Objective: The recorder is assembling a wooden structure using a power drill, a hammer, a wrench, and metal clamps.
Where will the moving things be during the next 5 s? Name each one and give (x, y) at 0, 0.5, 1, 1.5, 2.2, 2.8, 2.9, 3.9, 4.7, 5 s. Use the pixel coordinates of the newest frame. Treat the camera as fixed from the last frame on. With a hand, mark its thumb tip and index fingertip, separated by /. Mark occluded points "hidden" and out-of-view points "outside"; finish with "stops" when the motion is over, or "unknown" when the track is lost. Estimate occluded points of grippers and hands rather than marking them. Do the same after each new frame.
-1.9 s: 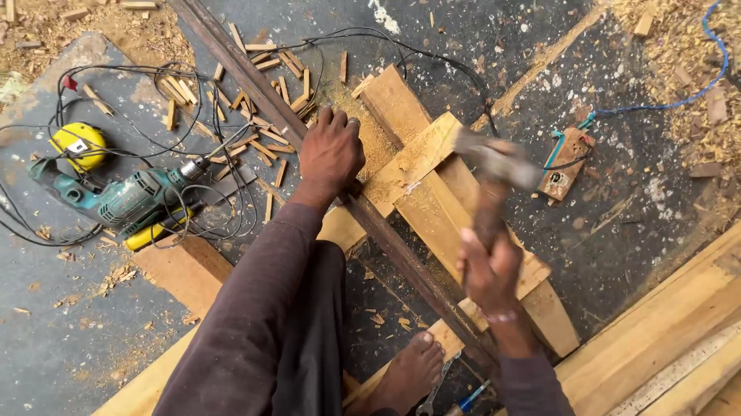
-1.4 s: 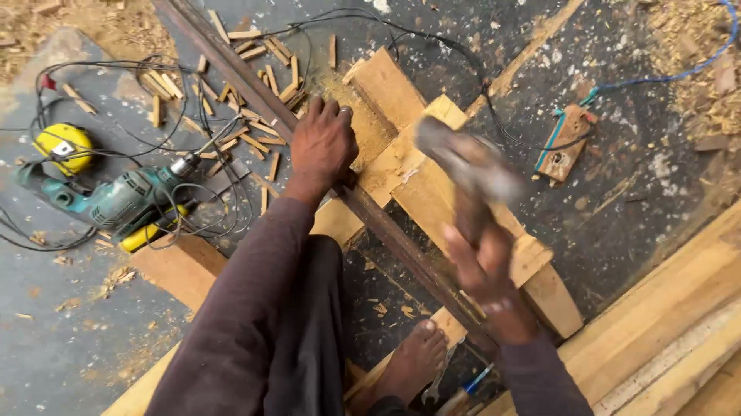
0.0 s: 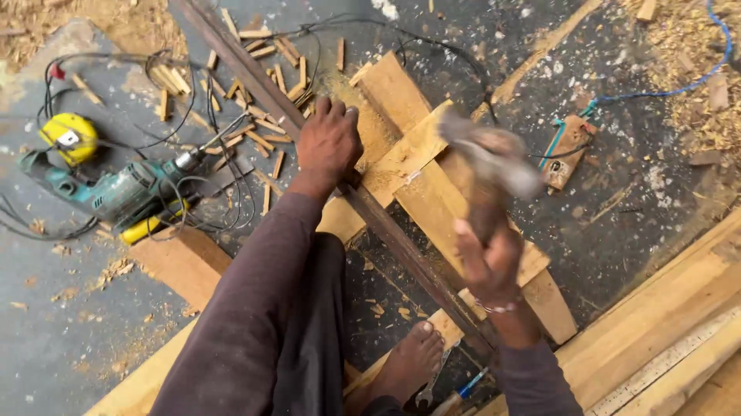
ball-peen hammer with wooden handle: (489, 185) (468, 195) (429, 204) (485, 248) (519, 249) (625, 338) (659, 383) (567, 373) (509, 350) outside
small wooden peg: hidden hidden hidden hidden hidden (472, 226) (520, 275) (515, 297) (517, 298) (519, 293)
left hand: (345, 131)/(342, 123) (346, 137)/(343, 131) (342, 118)/(347, 106) (303, 53)/(306, 51) (288, 62)/(286, 64) (486, 229)/(487, 219) (519, 276)/(522, 268) (497, 295)/(529, 290) (503, 291)/(538, 267) (476, 252)/(517, 226)
right hand: (445, 222)/(450, 223) (438, 226)/(446, 225) (429, 238)/(447, 238) (475, 285)/(477, 294) (510, 283)/(510, 295) (585, 363)/(574, 364) (604, 397)/(593, 392) (527, 409)/(531, 394) (481, 377)/(488, 369) (499, 390)/(500, 384)

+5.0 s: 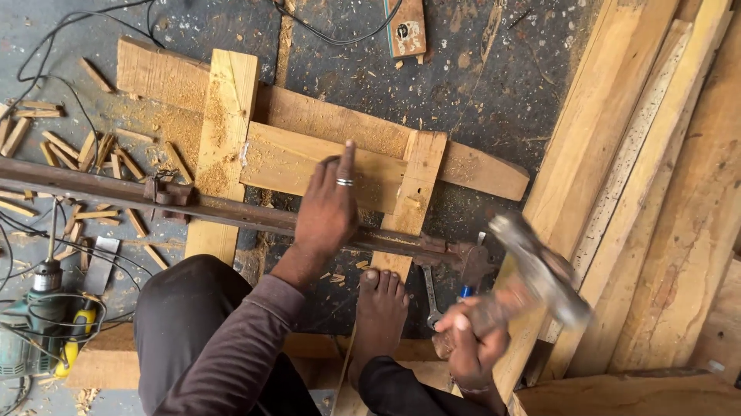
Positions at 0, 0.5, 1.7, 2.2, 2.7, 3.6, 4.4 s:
ball-peen hammer with wooden handle: (519, 289) (538, 341) (503, 282) (587, 303) (477, 247) stops
left hand: (346, 194)/(352, 145) (326, 226)/(314, 207) outside (356, 266)/(344, 271) (332, 195)/(323, 210) (350, 218)/(340, 220) (351, 227)/(341, 231)
right hand: (446, 306)/(448, 297) (457, 326)/(458, 312) (445, 306)/(441, 309) (522, 298)/(526, 285) (488, 229)/(501, 236) (482, 245)/(489, 223) (483, 252)/(490, 242)

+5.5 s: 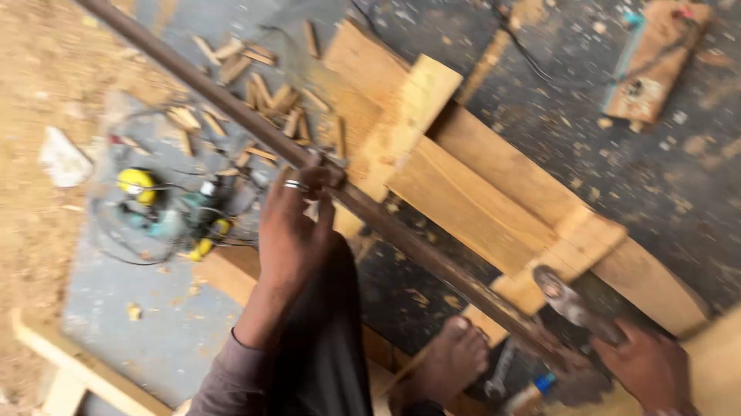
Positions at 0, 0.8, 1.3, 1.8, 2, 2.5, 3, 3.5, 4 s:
ball-peen hammer with wooden handle: (581, 314) (586, 322) (580, 317) (617, 322) (695, 359) outside outside outside outside
small wooden peg: hidden hidden hidden (491, 169) (581, 253) (608, 287) (593, 312) (597, 306) (604, 303)
left hand: (336, 200)/(333, 183) (293, 99)/(294, 97) (285, 98)/(281, 100) (489, 172)/(491, 172) (576, 259)/(577, 246) (573, 291)/(609, 279) (570, 303)/(595, 293) (561, 300)/(604, 290) (570, 305)/(607, 286)
right hand: (591, 338)/(610, 325) (595, 352)/(616, 333) (589, 340)/(604, 334) (621, 359)/(639, 362) (665, 394)/(681, 398) outside outside (652, 415)/outside (667, 406)/outside

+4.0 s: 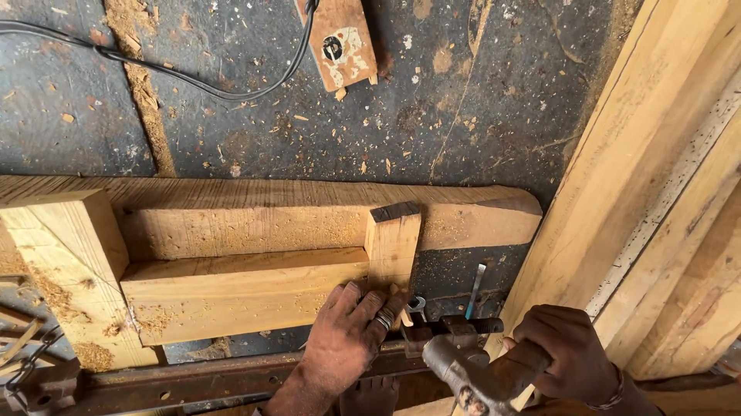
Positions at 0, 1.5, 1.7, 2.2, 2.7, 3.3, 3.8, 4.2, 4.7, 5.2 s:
ball-peen hammer with wooden handle: (496, 376) (472, 335) outside (489, 345) (476, 329) (521, 287) (603, 353) (629, 354) (611, 341) (587, 339)
small wooden peg: (405, 315) (386, 314) (386, 314) (386, 314) (386, 314) (386, 314) (394, 307) (400, 301) (407, 294) (413, 300)
left hand: (385, 327)/(401, 289) (330, 331)/(332, 297) (326, 346)/(322, 310) (342, 344)/(329, 310) (340, 336)/(327, 305) (331, 338)/(314, 307) (390, 299)/(399, 274) (405, 299)/(409, 276) (405, 287)/(403, 275) (397, 298)/(410, 278)
right hand: (507, 343)/(529, 346) (498, 327)/(517, 330) (508, 357)/(527, 375) (504, 349)/(527, 349) (508, 354)/(520, 352) (528, 316)/(543, 305) (567, 373)/(583, 362) (579, 372)/(596, 373) (572, 365)/(588, 363) (554, 360)/(570, 364)

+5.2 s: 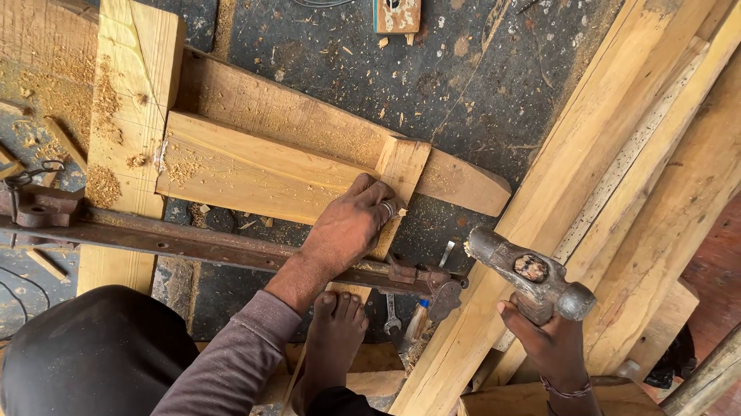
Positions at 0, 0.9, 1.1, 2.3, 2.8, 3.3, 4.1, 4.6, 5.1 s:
ball-peen hammer with wooden handle: (531, 283) (506, 290) (483, 251) (470, 254) (468, 240) (526, 256) (535, 258) (586, 318) (528, 308)
small wooden peg: (401, 213) (401, 219) (400, 215) (402, 217) (399, 216) (398, 212) (381, 209) stops
left hand: (382, 222)/(397, 206) (382, 225)/(398, 207) (380, 218)/(390, 206) (392, 220)/(392, 210) (388, 216)/(388, 206) (372, 222)/(388, 198) (334, 227)/(336, 180) (333, 226)/(333, 182) (329, 222)/(333, 178)
right hand: (504, 302)/(516, 307) (479, 280)/(490, 268) (481, 271)/(493, 264) (481, 268)/(491, 262) (472, 267)/(478, 253) (482, 276)/(485, 268) (478, 259)/(482, 257) (480, 269)/(479, 258) (459, 258)/(469, 256)

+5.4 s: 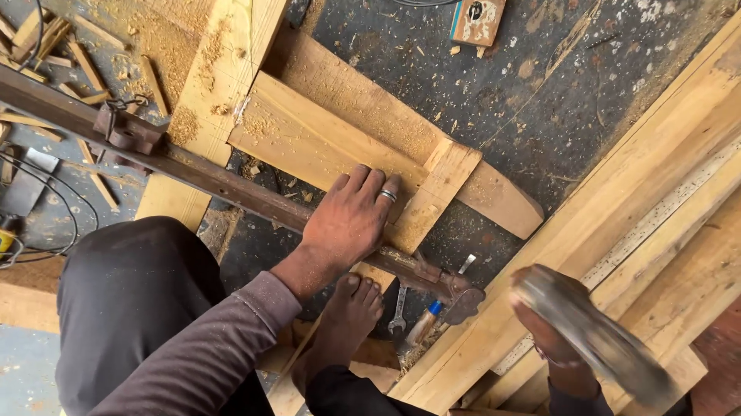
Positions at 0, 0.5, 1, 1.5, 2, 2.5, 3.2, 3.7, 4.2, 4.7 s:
ball-peen hammer with wooden handle: (581, 333) (598, 346) (552, 315) (476, 235) (500, 239) (522, 267) stops
left hand: (381, 213)/(390, 172) (381, 214)/(392, 172) (383, 213)/(395, 170) (380, 216)/(389, 171) (321, 156)/(328, 111) (198, 24)/(218, 35) (212, 22)/(224, 65) (215, 23)/(226, 59) (215, 23)/(224, 49) (213, 25)/(222, 47)
right hand: (492, 279)/(498, 264) (509, 273)/(514, 261) (512, 273)/(516, 277) (480, 261)/(489, 236) (494, 274)/(509, 268) (510, 301)/(526, 312) (509, 299)/(525, 314) (510, 300)/(528, 317) (514, 299)/(534, 314) (513, 302)/(534, 316)

